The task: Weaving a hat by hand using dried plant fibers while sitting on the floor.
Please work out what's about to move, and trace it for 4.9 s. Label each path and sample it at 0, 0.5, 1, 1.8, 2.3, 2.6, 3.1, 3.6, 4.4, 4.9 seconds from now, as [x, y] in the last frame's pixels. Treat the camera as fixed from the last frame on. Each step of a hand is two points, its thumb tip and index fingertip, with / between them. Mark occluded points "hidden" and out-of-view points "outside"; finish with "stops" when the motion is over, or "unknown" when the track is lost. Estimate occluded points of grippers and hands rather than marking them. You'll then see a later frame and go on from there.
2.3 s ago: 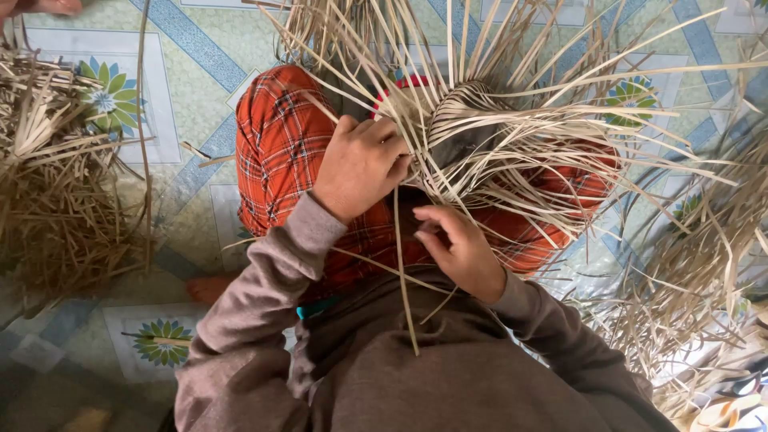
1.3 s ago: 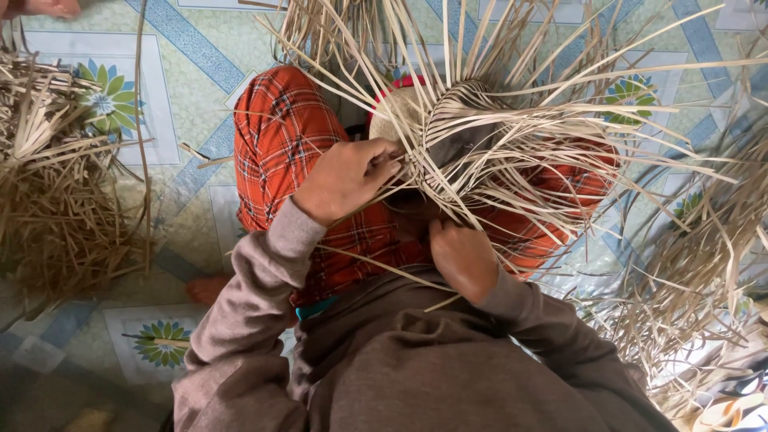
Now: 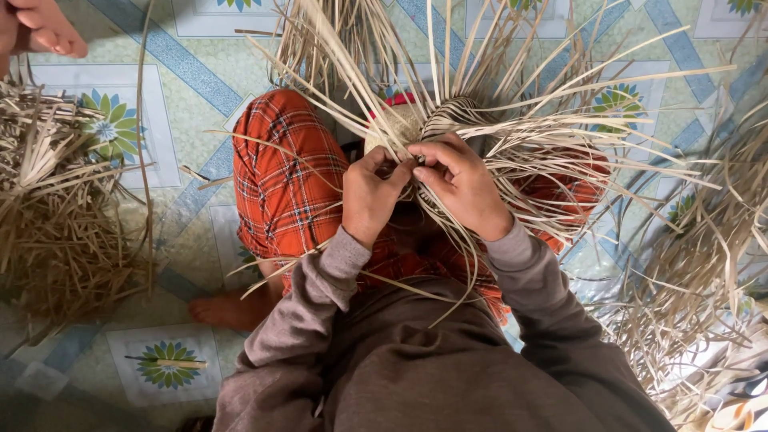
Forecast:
left hand: [406, 162]/[403, 170] [416, 151]/[387, 178] [409, 164]/[391, 176] [390, 165]/[386, 165] [395, 170]/[400, 167] [393, 169]/[397, 165] [398, 168]/[401, 164] [397, 164]/[399, 155] [410, 160]/[403, 157] [406, 154]/[403, 165]
right hand: [415, 169]/[407, 148] [352, 251]/[356, 250] [342, 243]/[348, 244] [430, 173]/[409, 164] [411, 167]/[400, 169] [401, 131]/[415, 134] [411, 171]/[410, 166] [397, 149]/[410, 140] [408, 137]/[417, 139] [435, 187]/[431, 192]

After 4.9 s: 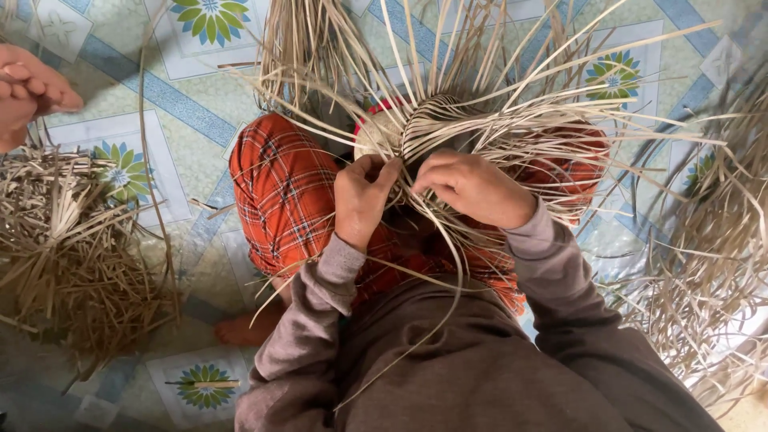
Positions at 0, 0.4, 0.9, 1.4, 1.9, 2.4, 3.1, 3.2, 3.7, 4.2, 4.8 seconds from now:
left hand: [394, 159]/[394, 169] [395, 159]/[394, 168] [397, 160]/[394, 169] [395, 160]/[391, 171] [396, 157]/[387, 169] [397, 161]/[395, 176] [391, 155]/[371, 183] [392, 171]/[380, 178] [376, 164]/[383, 162] [379, 171]/[387, 167] [385, 170]/[389, 170]
right hand: [426, 188]/[422, 193] [420, 164]/[425, 164] [395, 125]/[414, 130] outside [404, 159]/[402, 152] [400, 176]/[394, 159] [321, 272]/[338, 273] [322, 272]/[335, 272] [342, 283]/[346, 291] [403, 173]/[395, 172] [386, 155]/[403, 152]

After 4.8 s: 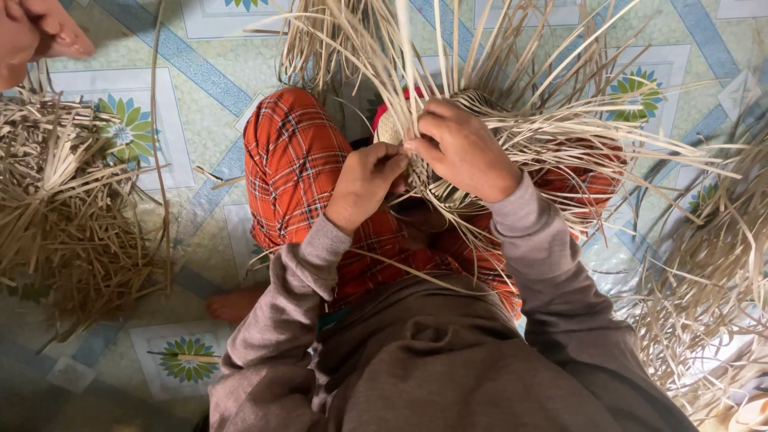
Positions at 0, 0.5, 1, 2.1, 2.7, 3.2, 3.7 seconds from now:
left hand: [405, 160]/[408, 160] [404, 159]/[407, 159] [402, 154]/[406, 160] [414, 153]/[411, 154] [415, 143]/[409, 156] stops
right hand: [408, 144]/[426, 143] [419, 156]/[428, 154] [427, 149]/[426, 156] [426, 128]/[430, 127] [437, 128]/[436, 124] [419, 144]/[420, 138] [452, 151]/[448, 152]

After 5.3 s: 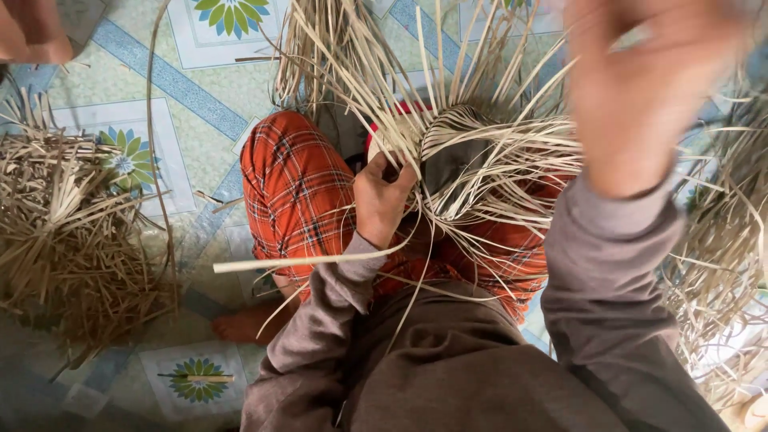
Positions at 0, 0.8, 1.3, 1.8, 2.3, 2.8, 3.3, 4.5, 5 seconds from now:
left hand: [409, 162]/[402, 159] [412, 163]/[409, 157] [414, 161]/[408, 157] [414, 168]/[409, 163] [410, 156]/[405, 164] [413, 159]/[390, 167] [399, 143]/[388, 168] [387, 175]/[385, 170] [376, 193]/[368, 191]

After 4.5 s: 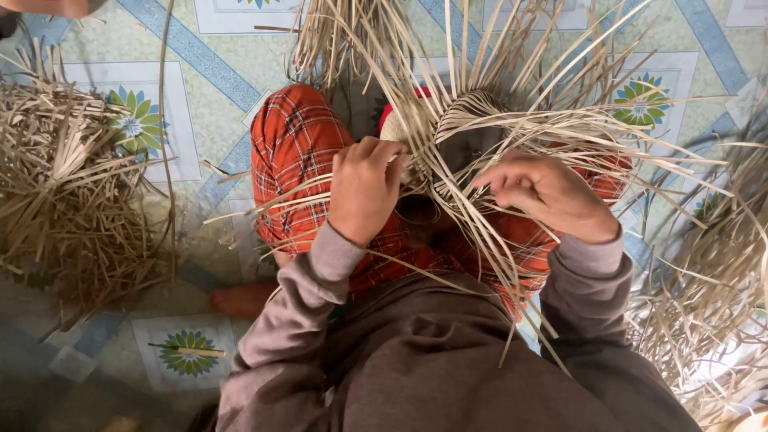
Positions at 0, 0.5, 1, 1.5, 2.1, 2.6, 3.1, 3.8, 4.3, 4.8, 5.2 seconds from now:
single dried fiber strip: hidden hidden hidden hidden hidden hidden hidden [444, 348] [424, 305] [382, 146] [412, 164]
left hand: [401, 156]/[399, 151] [388, 174]/[380, 171] [389, 170]/[385, 166] [413, 139]/[410, 153] [423, 134]/[415, 139] [385, 157]/[387, 147] [342, 177]/[348, 175] [349, 349]/[361, 348] [214, 255]/[224, 249] [268, 177]/[270, 176] [396, 167]/[398, 171]
right hand: [493, 202]/[475, 183] [418, 158]/[392, 138] [422, 168]/[411, 146] [425, 178]/[431, 160] [424, 161]/[433, 123] [491, 148]/[492, 140] [483, 196]/[479, 193] [531, 344]/[532, 355] unknown

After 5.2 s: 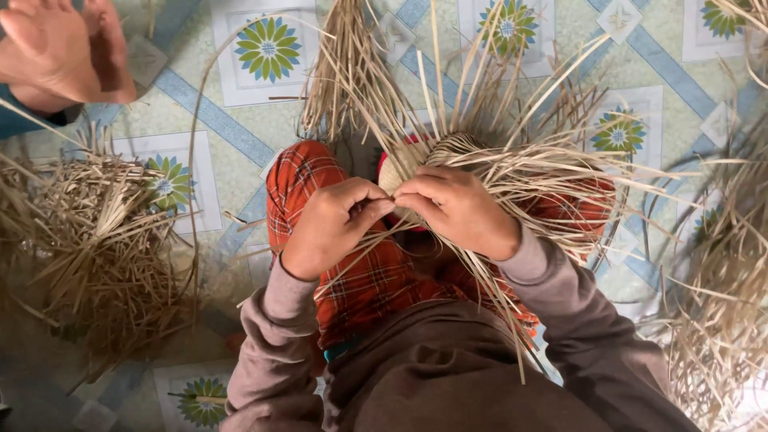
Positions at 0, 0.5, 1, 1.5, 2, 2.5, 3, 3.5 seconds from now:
single dried fiber strip: [394, 200] [368, 194] [398, 193] [349, 211] [394, 192] [393, 195] [324, 223] [305, 236]
left hand: [380, 204]/[382, 207] [253, 224]/[254, 222] [389, 191]/[392, 196] [254, 229]/[253, 239] [355, 203]/[354, 183] [364, 209]/[363, 208] [231, 271]/[227, 271] [174, 293]/[163, 293]
right hand: [401, 195]/[397, 192] [478, 168]/[477, 172] [400, 204]/[411, 218] [441, 177]/[440, 177] [430, 180]/[430, 176] [420, 187]/[422, 179] [415, 182]/[419, 174] [418, 181]/[423, 172]

